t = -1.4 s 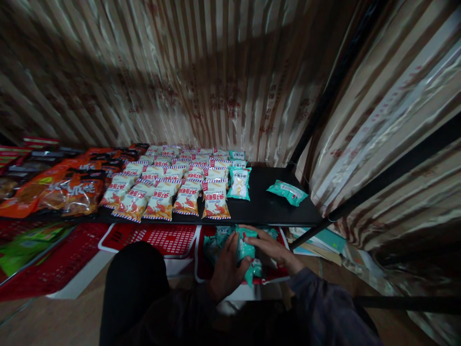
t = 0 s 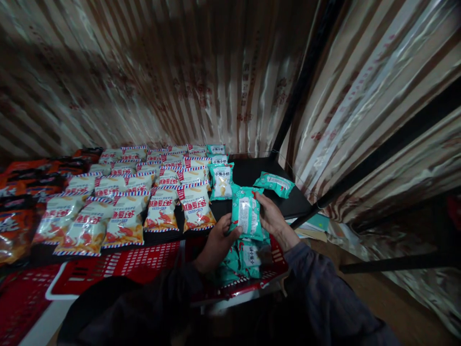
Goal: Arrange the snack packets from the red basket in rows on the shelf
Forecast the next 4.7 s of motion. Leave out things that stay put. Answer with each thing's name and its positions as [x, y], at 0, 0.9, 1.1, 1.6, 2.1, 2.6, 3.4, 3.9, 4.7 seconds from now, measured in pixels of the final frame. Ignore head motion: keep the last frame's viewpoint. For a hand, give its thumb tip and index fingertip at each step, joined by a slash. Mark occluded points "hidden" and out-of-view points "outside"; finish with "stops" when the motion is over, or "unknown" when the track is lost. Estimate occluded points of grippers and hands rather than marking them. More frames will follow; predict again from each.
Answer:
teal and white snack packet: [246, 212] [239, 206] [238, 207] [234, 200] [240, 195] [239, 193] [232, 201] [230, 202] [232, 199]
left hand: [244, 228]/[240, 214] [235, 216]/[236, 213] [235, 214]/[235, 211] [231, 207]/[233, 204] [232, 217]/[235, 200] [239, 213]/[232, 192] [233, 207]/[230, 197] [229, 203]/[230, 197] [229, 202]/[230, 197]
right hand: [253, 192]/[248, 194] [246, 204]/[241, 197] [246, 204]/[240, 197] [244, 206]/[239, 200] [247, 200]/[245, 195] [256, 198]/[245, 193] [248, 206]/[245, 196] [242, 212]/[240, 202] [243, 207]/[241, 199]

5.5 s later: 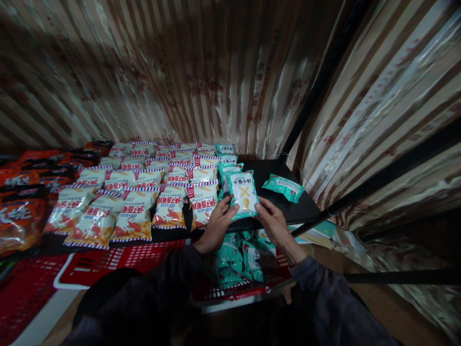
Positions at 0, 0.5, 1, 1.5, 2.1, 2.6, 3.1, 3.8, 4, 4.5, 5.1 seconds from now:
teal and white snack packet: [243, 195] [241, 190] [245, 187] [236, 190] [235, 192] [234, 192] [234, 193] [233, 192] [233, 193] [233, 196] [233, 196]
left hand: [240, 203]/[236, 195] [238, 207]/[229, 194] [236, 214]/[232, 193] [236, 222]/[234, 201] [237, 225]/[233, 201] [238, 227]/[235, 202] [236, 228]/[234, 203] [237, 229]/[235, 203] [237, 232]/[235, 204] [227, 238]/[236, 216] [201, 228]/[201, 206]
right hand: [256, 206]/[253, 198] [252, 206]/[251, 196] [251, 202]/[256, 191] [244, 205]/[248, 201] [243, 206]/[245, 200] [241, 205]/[244, 194] [240, 205]/[243, 194] [240, 206]/[247, 191] [242, 205]/[249, 191] [242, 219]/[238, 209] [214, 233]/[218, 216]

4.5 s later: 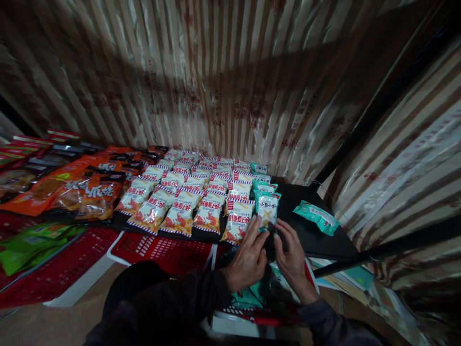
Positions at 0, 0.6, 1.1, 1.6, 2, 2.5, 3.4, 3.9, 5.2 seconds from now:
left hand: [259, 252]/[271, 232] [234, 235]/[238, 215] [231, 228]/[235, 208] [223, 225]/[227, 208] [199, 218]/[200, 201] [197, 217]/[190, 200] [194, 207]/[189, 194] [195, 209]/[191, 194] [220, 221]/[217, 204]
right hand: [276, 237]/[273, 225] [244, 243]/[250, 228] [241, 236]/[249, 221] [229, 237]/[229, 220] [219, 233]/[230, 214] [227, 226]/[235, 209] [226, 224]/[234, 208] [224, 224]/[234, 208] [227, 221]/[239, 205]

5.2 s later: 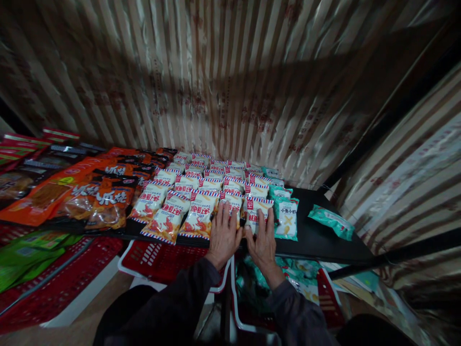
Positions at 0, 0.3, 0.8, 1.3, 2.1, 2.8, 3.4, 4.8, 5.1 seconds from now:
left hand: [239, 226]/[236, 209] [238, 223]/[234, 205] [238, 223]/[236, 206] [238, 223]/[237, 206] [239, 224]/[238, 207] [239, 225]/[239, 208] [179, 218]/[182, 203] [178, 203]/[166, 194] [182, 202]/[168, 191]
right hand: [247, 227]/[260, 210] [247, 225]/[263, 208] [247, 223]/[265, 206] [251, 220]/[268, 206] [250, 220]/[264, 206] [249, 226]/[267, 212] [203, 236]/[200, 217] [189, 228]/[188, 213] [189, 225]/[189, 211]

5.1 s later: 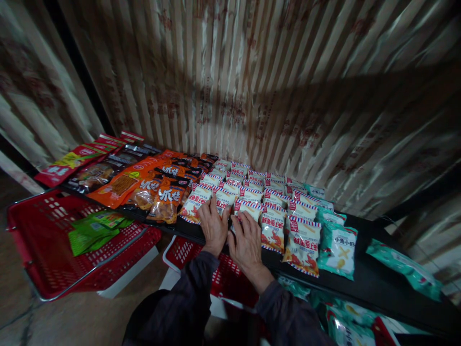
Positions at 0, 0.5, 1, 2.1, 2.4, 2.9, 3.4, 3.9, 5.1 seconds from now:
left hand: [227, 207]/[215, 194] [223, 208]/[216, 195] [223, 209]/[220, 198] [176, 201]/[163, 190] [179, 200]/[165, 189] [181, 202]/[170, 189] [227, 212]/[222, 198] [227, 214]/[219, 200] [240, 216]/[233, 200]
right hand: [232, 232]/[232, 217] [234, 223]/[234, 206] [231, 223]/[227, 207] [223, 224]/[223, 209] [219, 226]/[219, 210] [226, 233]/[227, 215] [230, 234]/[232, 215] [237, 233]/[235, 215] [257, 244]/[264, 224]

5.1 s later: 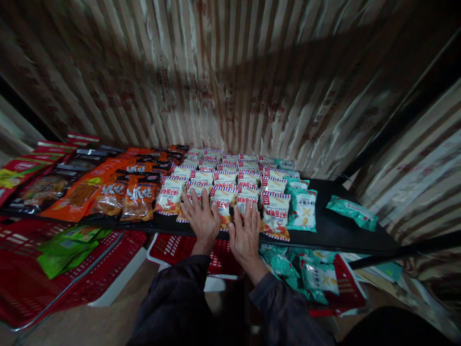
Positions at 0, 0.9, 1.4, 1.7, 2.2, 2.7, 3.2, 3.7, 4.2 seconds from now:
left hand: [214, 203]/[205, 189] [227, 203]/[215, 189] [231, 201]/[224, 189] [230, 202]/[222, 189] [220, 204]/[213, 191] [201, 204]/[196, 193] [199, 199]/[194, 188] [211, 205]/[204, 193] [226, 213]/[221, 198]
right hand: [233, 224]/[236, 205] [244, 221]/[245, 208] [245, 223]/[245, 208] [248, 224]/[248, 208] [255, 228]/[256, 212] [255, 227]/[256, 211] [257, 227]/[258, 211] [258, 226]/[259, 210] [262, 224]/[263, 207]

